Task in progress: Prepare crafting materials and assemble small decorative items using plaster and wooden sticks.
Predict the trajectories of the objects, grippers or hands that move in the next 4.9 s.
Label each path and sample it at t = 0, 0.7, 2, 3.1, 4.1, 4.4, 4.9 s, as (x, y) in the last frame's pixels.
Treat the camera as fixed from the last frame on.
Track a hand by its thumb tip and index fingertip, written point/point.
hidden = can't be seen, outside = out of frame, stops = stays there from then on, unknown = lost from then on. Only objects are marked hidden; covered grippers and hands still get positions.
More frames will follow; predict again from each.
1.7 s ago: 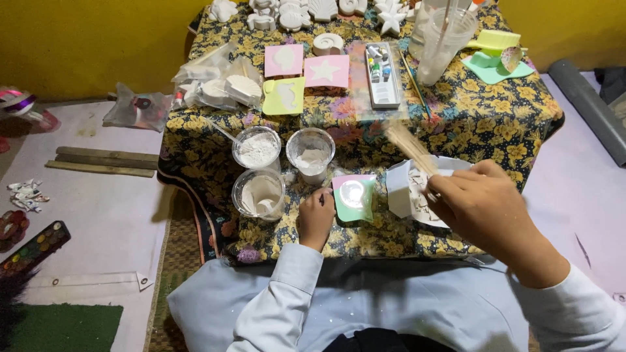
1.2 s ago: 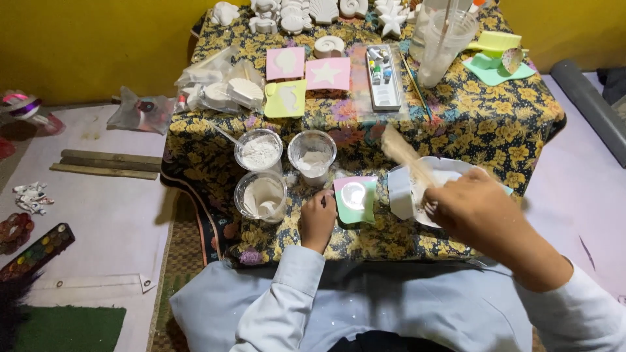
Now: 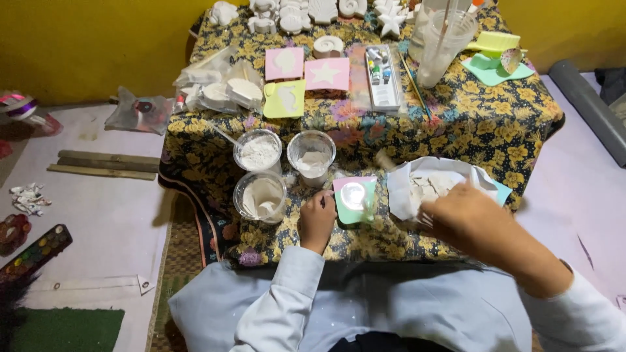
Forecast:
woven wooden stick fan: (388, 164) (413, 152) (371, 287) (370, 231) (434, 186) stops
left hand: (326, 201)/(328, 196) (325, 196)/(335, 193) (327, 196)/(334, 191) (327, 195)/(337, 194) (333, 202)/(332, 198) (335, 201)/(335, 197) (338, 190)/(336, 187)
right hand: (414, 226)/(441, 225) (433, 196)/(444, 203) (415, 246)/(417, 246) (455, 199)/(447, 204) (444, 200)/(447, 184) (376, 201)/(378, 196) (373, 194)/(372, 187)

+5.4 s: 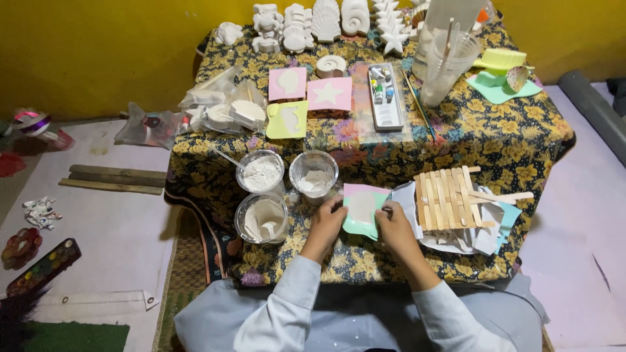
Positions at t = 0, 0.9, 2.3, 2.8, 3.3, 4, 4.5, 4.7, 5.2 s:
green and pink shell mold with plaster: (363, 209) (365, 155) (329, 136) (330, 142) (330, 142) (330, 142) (330, 142) (331, 145) (328, 114)
pink star mold with plaster: (330, 94) (330, 94) (330, 94) (327, 99) (341, 66) (372, 232) (361, 234) stops
left hand: (348, 208)/(345, 198) (391, 220)/(399, 235) (389, 222)/(400, 236) (393, 225)/(404, 238) (391, 224)/(405, 236) (341, 218)/(373, 221) (339, 220)/(366, 224) (339, 219)/(367, 223) (343, 219)/(371, 225)
right hand: (373, 214)/(377, 209) (385, 152)/(383, 145) (350, 123)/(354, 123) (343, 96)/(354, 97) (368, 62)/(366, 67) (395, 225)/(388, 226) (344, 115)/(335, 113) (336, 119)/(340, 126) (340, 89)/(337, 98)

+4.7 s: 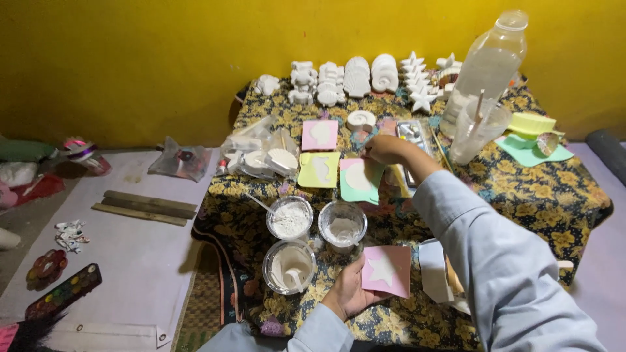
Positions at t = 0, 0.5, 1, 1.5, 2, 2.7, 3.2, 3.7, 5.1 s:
green and pink shell mold with plaster: (360, 179) (359, 149) (368, 147) stops
pink star mold with plaster: (385, 270) (390, 272) (390, 272) (394, 279) (386, 267) (387, 267) (388, 268) (390, 269) (400, 264)
left hand: (363, 253)/(391, 259) (367, 254)/(395, 262) (369, 256)/(395, 259) (389, 282)/(392, 264) (391, 275)/(375, 250) (393, 275)/(378, 251) (395, 274)/(379, 251) (394, 273)/(380, 252) (378, 257)/(369, 253)
right hand: (367, 154)/(369, 161) (372, 127)/(369, 135) (384, 124)/(378, 120) (430, 285)/(431, 267) (403, 271)/(398, 276) (403, 271)/(399, 278) (405, 273)/(402, 278) (408, 273)/(404, 279) (424, 262)/(420, 268)

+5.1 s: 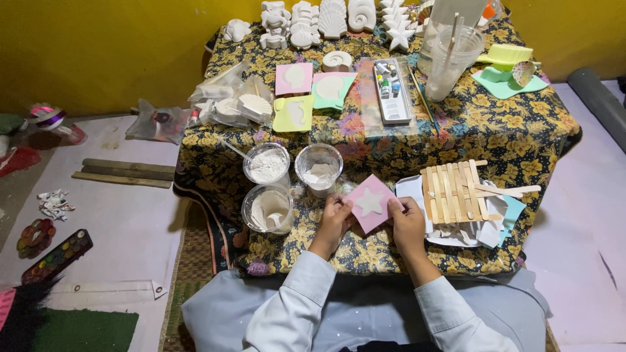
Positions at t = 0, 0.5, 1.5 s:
left hand: (351, 200)/(344, 199) (353, 200)/(356, 207) (353, 198)/(355, 209)

